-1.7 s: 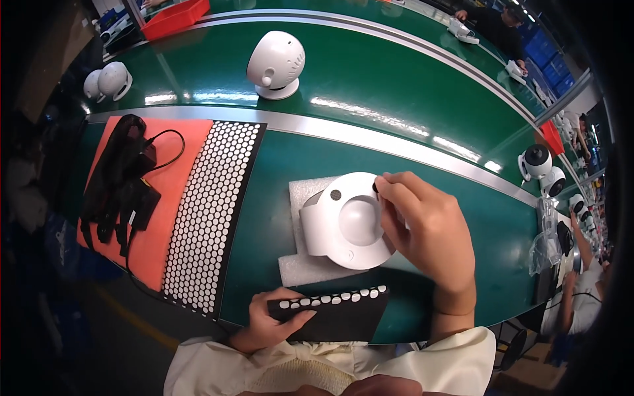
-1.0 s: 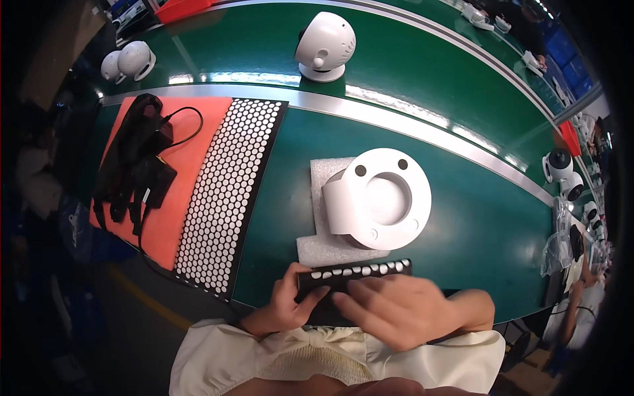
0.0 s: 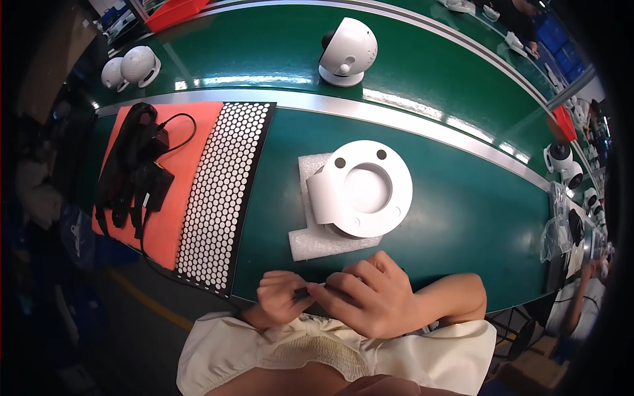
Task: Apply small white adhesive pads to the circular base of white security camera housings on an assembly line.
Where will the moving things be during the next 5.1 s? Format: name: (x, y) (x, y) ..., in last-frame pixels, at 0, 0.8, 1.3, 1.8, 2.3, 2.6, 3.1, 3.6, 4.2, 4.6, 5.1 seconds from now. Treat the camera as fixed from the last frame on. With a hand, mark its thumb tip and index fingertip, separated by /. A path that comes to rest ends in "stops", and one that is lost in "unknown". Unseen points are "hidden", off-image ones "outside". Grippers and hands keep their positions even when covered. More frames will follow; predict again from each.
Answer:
black adhesive pad sheet: (322, 303) (357, 301) (357, 304) (357, 304) (358, 304) (357, 305) (360, 305) (356, 302) (351, 299) (338, 297) (328, 296)
white security camera: (361, 190) (361, 190) (361, 190) (361, 190) (361, 190) (361, 190) (361, 190) (361, 190) (361, 190) (361, 190) (378, 222)
small round black pad: hidden (376, 235) (357, 229) (354, 225) (352, 227) (351, 232) (349, 240) stops
small round black pad: hidden (367, 216) (342, 205) (342, 202) (340, 219) (337, 229) (418, 213) (394, 226) (388, 224) (378, 223) (365, 223)
left hand: (317, 292)/(306, 287) (331, 299)/(303, 299) (329, 302)/(308, 297) (329, 302)/(313, 294) (329, 303)/(315, 293) (329, 303)/(314, 294) (330, 303)/(313, 292) (329, 295)/(324, 279) (325, 291)/(321, 278) (313, 286)/(308, 279) (298, 276)/(297, 265)
right hand: (340, 304)/(328, 283) (397, 235)/(382, 213) (381, 218)/(354, 197) (371, 221)/(355, 197) (377, 227)/(353, 211) (372, 238)/(355, 225) (426, 216)/(426, 209) (409, 227)/(406, 221) (413, 237)/(404, 222) (397, 234)/(399, 225) (328, 200)/(316, 159)

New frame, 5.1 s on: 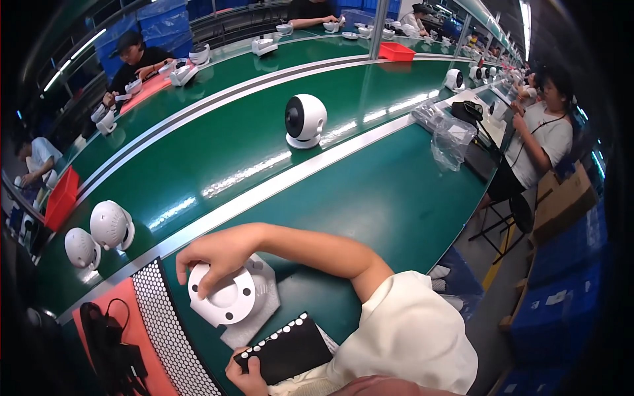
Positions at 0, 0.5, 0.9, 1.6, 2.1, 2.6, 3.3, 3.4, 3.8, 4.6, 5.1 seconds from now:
black adhesive pad sheet: (287, 351) (283, 357) (280, 359) (270, 360) (270, 360) (267, 357) (266, 360) (266, 361) (263, 363) (249, 359) (230, 359)
white security camera: (228, 290) (173, 191) (231, 140) (254, 136) (255, 137) (204, 185) stops
white security camera: (112, 226) (112, 226) (112, 226) (112, 226) (112, 226) (135, 211) (139, 225) (142, 237) (165, 314) (180, 303) (183, 298)
left hand: (253, 354)/(248, 348) (247, 361)/(245, 355) (245, 362)/(242, 358) (242, 364)/(236, 361) (250, 358)/(244, 359) (248, 357)/(243, 358) (248, 360)/(241, 361) (250, 361)/(242, 361) (247, 370)/(240, 371) (229, 367)/(226, 368) (219, 361)/(217, 356)
right hand: (209, 297)/(191, 278) (202, 215)/(198, 204) (235, 176)/(237, 168) (256, 172)/(259, 166) (259, 177)/(268, 167) (169, 234)/(169, 222) (158, 194)/(167, 199) (168, 181)/(166, 194) (217, 285)/(216, 289) (203, 269)/(205, 284) (233, 347)/(224, 332)

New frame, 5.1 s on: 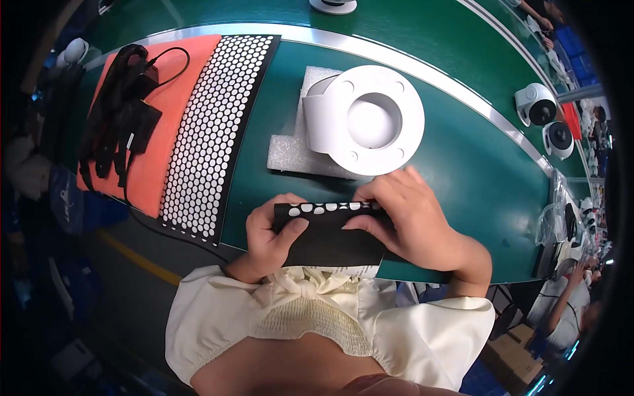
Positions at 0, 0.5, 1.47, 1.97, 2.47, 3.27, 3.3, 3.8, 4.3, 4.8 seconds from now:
black adhesive pad sheet: (332, 234) (334, 238) (344, 233) (345, 232) (342, 231) (342, 229) (343, 228) (341, 228) (343, 226) (333, 232)
small round black pad: hidden hidden (346, 92) (342, 91) (338, 94) stops
small round black pad: hidden hidden (345, 53) (339, 56) (336, 72) (381, 89) (383, 89) (382, 86) (383, 91) (383, 91)
right hand: (355, 227)/(366, 204) (357, 217)/(356, 194) (363, 88)/(357, 53) (359, 86)/(353, 56) (353, 91)/(350, 68) (400, 89)/(401, 84) (400, 90)/(401, 85) (381, 118)/(393, 92) (384, 221)/(390, 196) (386, 208)/(388, 195)

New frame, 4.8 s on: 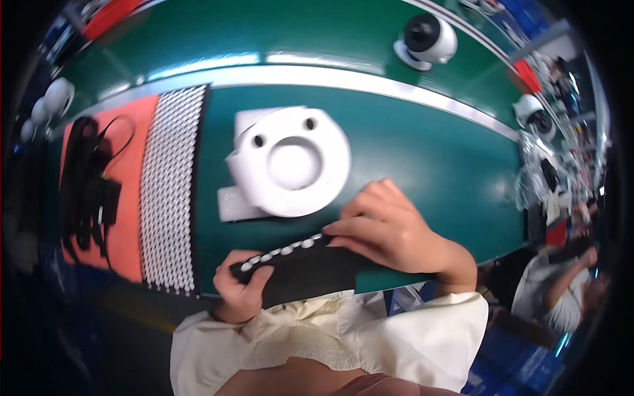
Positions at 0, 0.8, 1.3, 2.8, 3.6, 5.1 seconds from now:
white security camera: (289, 162) (289, 162) (289, 162) (289, 162) (289, 162) (386, 33)
small round black pad: hidden (334, 219) (296, 206) (292, 211) (292, 211) hidden
small round black pad: hidden (334, 198) (273, 174) (328, 198) (335, 199) hidden
left hand: (270, 262)/(259, 256) (270, 262)/(258, 254) (281, 265)/(271, 256) (277, 263)/(268, 256) (285, 264)/(276, 256) (260, 258)/(252, 248)
right hand: (345, 242)/(343, 230) (350, 230)/(345, 199) (309, 204)/(281, 177) (342, 200)/(342, 195) (342, 244)/(339, 203) (363, 64)/(371, 58)

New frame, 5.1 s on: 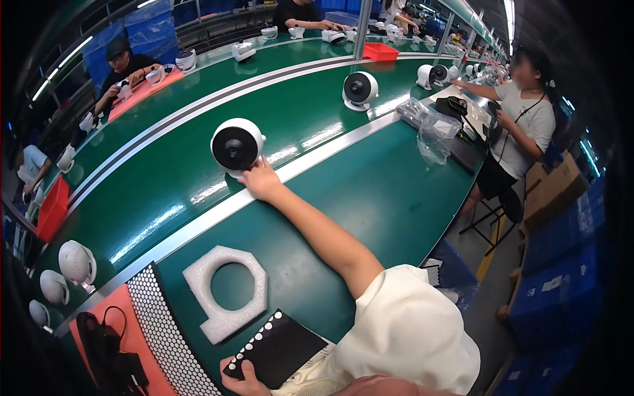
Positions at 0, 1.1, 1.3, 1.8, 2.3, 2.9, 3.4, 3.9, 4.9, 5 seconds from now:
black adhesive pad sheet: (279, 351) (283, 341) (288, 337) stops
white security camera: (238, 148) (243, 172) stops
left hand: (247, 358)/(240, 356) (265, 342)/(247, 338) (267, 335)/(243, 333) stops
right hand: (241, 182)/(244, 172) (249, 325)/(259, 324) (275, 328)/(265, 322) stops

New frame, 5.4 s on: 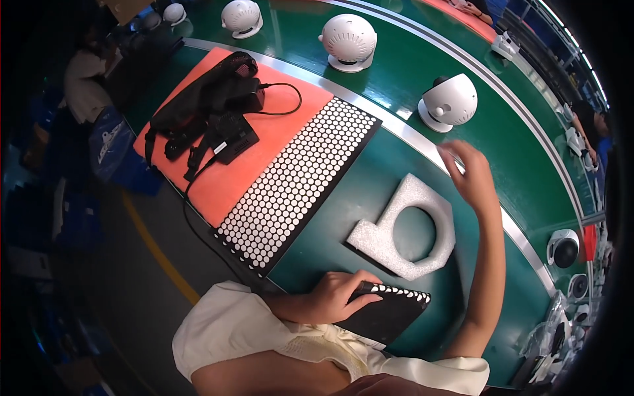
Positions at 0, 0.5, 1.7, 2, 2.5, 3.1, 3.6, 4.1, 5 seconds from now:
black adhesive pad sheet: (382, 313) (381, 312) (364, 317) (365, 315) (384, 321) (381, 320) (382, 318) (381, 318) (369, 314)
white security camera: (449, 102) (459, 109) (438, 234) stops
small round black pad: hidden hidden hidden hidden (461, 213) (478, 223) (469, 221) stops
left hand: (378, 297)/(375, 281) (377, 300)/(375, 283) (367, 310)/(345, 300) (367, 309)/(350, 297) (368, 319)/(350, 302) (366, 318)/(351, 301) (366, 316)/(351, 300) (365, 312)/(349, 298) (363, 304)/(363, 294)
right hand: (442, 158)/(445, 153) (463, 135)/(459, 133) (380, 308)/(382, 293) (385, 314)/(383, 302) (450, 238)/(468, 212) (478, 229)/(486, 222) (469, 233)/(476, 225) (474, 275)/(485, 250) (398, 310)/(406, 300)

